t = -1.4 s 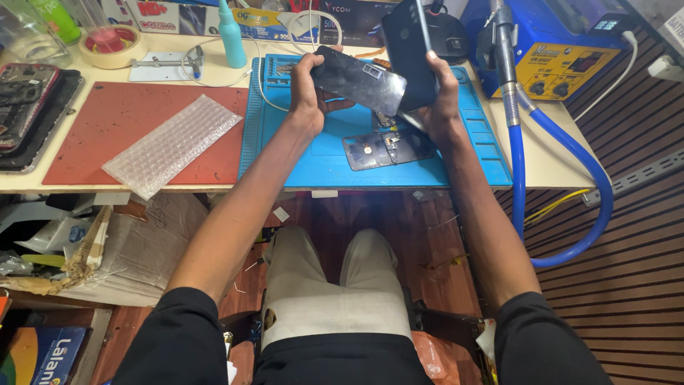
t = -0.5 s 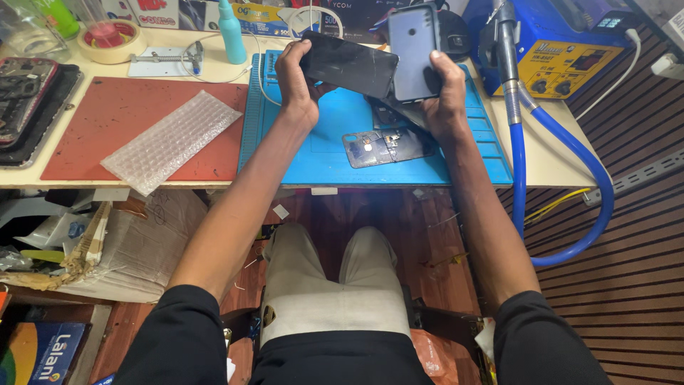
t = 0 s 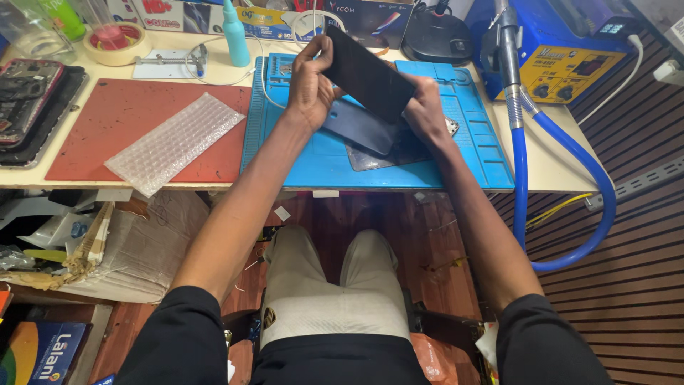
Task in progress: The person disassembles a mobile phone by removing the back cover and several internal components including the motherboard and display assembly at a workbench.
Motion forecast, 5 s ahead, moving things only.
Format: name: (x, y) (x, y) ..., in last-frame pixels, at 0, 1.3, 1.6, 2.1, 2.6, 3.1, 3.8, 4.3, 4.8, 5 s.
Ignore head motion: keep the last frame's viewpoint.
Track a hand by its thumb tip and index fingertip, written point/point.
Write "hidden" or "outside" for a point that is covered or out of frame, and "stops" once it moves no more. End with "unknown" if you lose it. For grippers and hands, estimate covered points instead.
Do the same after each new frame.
phone display panel (black front, silver back): (369, 75) (370, 80) (391, 76) (377, 92) (349, 106) (347, 123) stops
phone mid-frame chassis: (402, 118) (402, 118) (402, 118) (401, 109) (400, 100) (434, 78) (388, 104) (382, 107) (374, 119) (374, 119)
left hand: (333, 46)/(333, 42) (352, 68)/(360, 52) (340, 54)/(349, 44) (353, 65)/(342, 45) (326, 81)/(327, 68) (371, 70)/(371, 58) (364, 65)/(375, 57) (358, 64)/(368, 54) (370, 68)/(364, 65) (365, 67)/(357, 68)
right hand: (393, 92)/(388, 90) (384, 99)/(379, 80) (415, 73)/(412, 52) (398, 92)/(395, 77) (382, 111)/(400, 81) (478, 43)/(424, 42) (410, 64)/(380, 70) (399, 77)/(381, 79) (384, 89)/(366, 88) (383, 89)/(366, 91)

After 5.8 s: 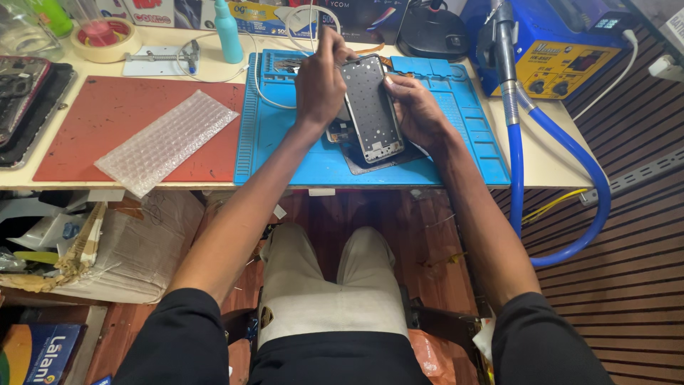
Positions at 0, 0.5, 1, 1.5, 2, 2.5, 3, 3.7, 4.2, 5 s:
phone mid-frame chassis: (372, 110) (372, 105) (389, 81) (382, 50) (378, 74) (376, 82) (382, 77) (384, 80) (375, 67) (375, 73)
left hand: (341, 43)/(341, 46) (326, 36)/(332, 45) (336, 35)/(344, 61) (389, 94)/(369, 35) (365, 90)/(385, 53) (355, 54)/(389, 66) (373, 73)/(380, 71) (372, 66)/(380, 76) (323, 36)/(331, 31) (366, 68)/(359, 57)
right hand: (387, 82)/(369, 82) (391, 77)/(373, 77) (416, 59)/(397, 57) (412, 68)/(388, 44) (420, 56)/(413, 44) (414, 59)/(408, 45) (429, 54)/(419, 51) (423, 56)/(410, 56) (407, 62)/(411, 61) (393, 83)/(401, 67)

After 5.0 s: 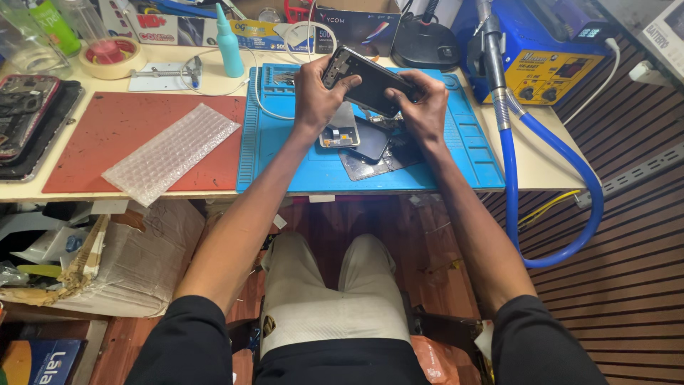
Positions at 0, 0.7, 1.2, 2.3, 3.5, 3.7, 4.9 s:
left hand: (360, 79)/(353, 69) (360, 76)/(349, 70) (355, 71)/(349, 70) (342, 61)/(344, 63) (375, 92)/(369, 77) (375, 93)/(373, 82) (380, 99)/(374, 81)

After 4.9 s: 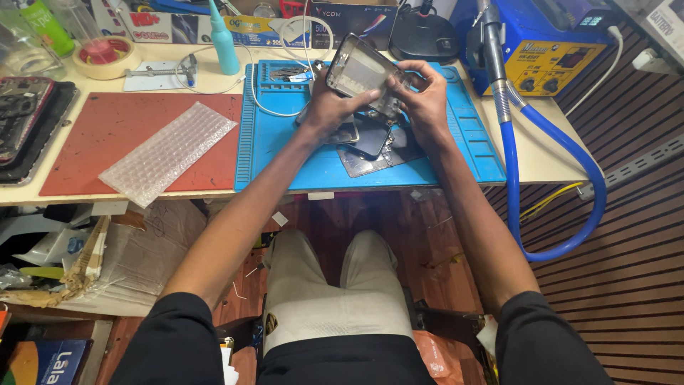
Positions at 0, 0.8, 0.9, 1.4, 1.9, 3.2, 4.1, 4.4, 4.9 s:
phone display panel (black front, silver back): (343, 130) (343, 130) (343, 130) (331, 107) (391, 69) (409, 79) (361, 88) (357, 94) (363, 78)
phone mid-frame chassis: (367, 75) (371, 68) (374, 63) (282, 56) (308, 66) (333, 87) (319, 89) (316, 89) (303, 73)
left hand: (378, 94)/(372, 76) (365, 68)/(369, 66) (274, 39)/(356, 44) (273, 20)/(297, 27) (298, 27)/(334, 48) (316, 38)/(364, 45) (322, 49)/(335, 41) (337, 79)/(327, 46) (303, 52)/(313, 44)
right hand: (389, 81)/(396, 68) (386, 74)/(400, 69) (391, 68)/(403, 60) (335, 91)/(349, 67) (394, 46)/(363, 44) (389, 52)/(361, 44) (379, 66)/(381, 57) (373, 70)/(367, 68) (378, 65)/(364, 68)

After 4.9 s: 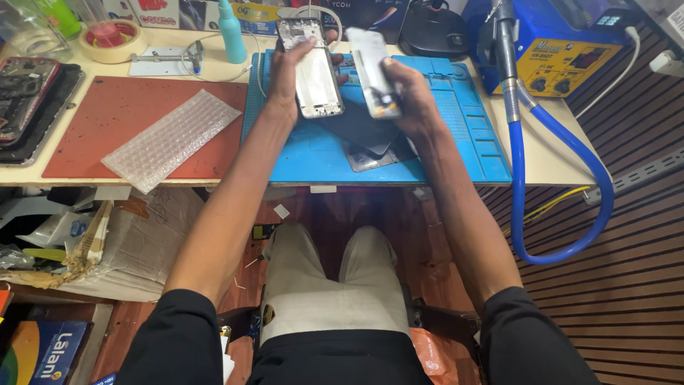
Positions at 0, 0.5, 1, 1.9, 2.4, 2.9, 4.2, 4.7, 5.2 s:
phone display panel (black front, silver back): (373, 73) (390, 63) (398, 66) (373, 59) (385, 51) (361, 31) (355, 38) (361, 35) (353, 35)
phone mid-frame chassis: (311, 66) (308, 69) (299, 85) (341, 96) (325, 75) (318, 46) (299, 43) (308, 47) (305, 44)
left hand: (312, 44)/(323, 36) (295, 35)/(308, 35) (269, 22)/(311, 23) (354, 78)/(317, 54) (318, 38)/(326, 43) (293, 30)/(286, 0) (273, 25)/(274, 1) (286, 28)/(285, 3) (279, 26)/(280, 2)
right hand: (388, 60)/(373, 63) (415, 57)/(377, 47) (420, 57)/(381, 53) (401, 47)/(365, 46) (412, 48)/(373, 39) (380, 64)/(372, 29) (370, 79)/(367, 36) (376, 75)/(374, 33) (371, 76)/(369, 36)

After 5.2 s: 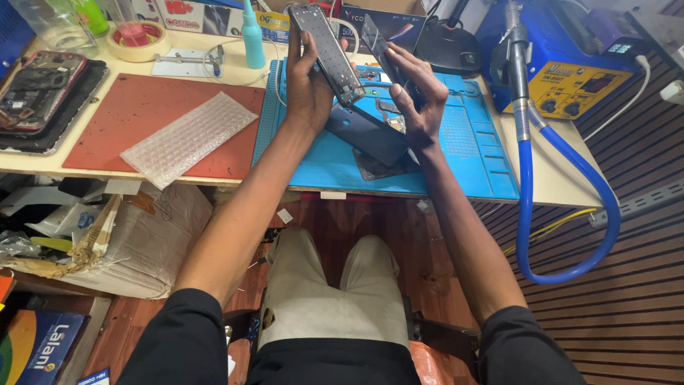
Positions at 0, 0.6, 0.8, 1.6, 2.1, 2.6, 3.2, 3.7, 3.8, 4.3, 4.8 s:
phone display panel (black front, silver back): (378, 51) (376, 53) (373, 56) (389, 67) (380, 52) (379, 46) (371, 67) (369, 64) (369, 65) (366, 60) (364, 60)
phone mid-frame chassis: (327, 55) (326, 53) (328, 55) (339, 56) (342, 57) (352, 61) (362, 64) (363, 64) (363, 64) (360, 59) (359, 59)
left hand: (304, 37)/(305, 14) (307, 37)/(301, 13) (312, 39)/(308, 15) (325, 40)/(307, 9) (338, 47)/(315, 8) (357, 58)/(326, 9) (374, 71)/(340, 13) (377, 75)/(349, 14) stops
right hand: (391, 91)/(391, 52) (388, 94)/(388, 54) (386, 95)/(385, 57) (391, 91)/(391, 57) (393, 90)/(391, 54) (393, 83)/(391, 45) (376, 96)/(386, 49) (370, 96)/(384, 49) (370, 95)/(382, 50) (369, 96)/(376, 57) (368, 100)/(373, 56)

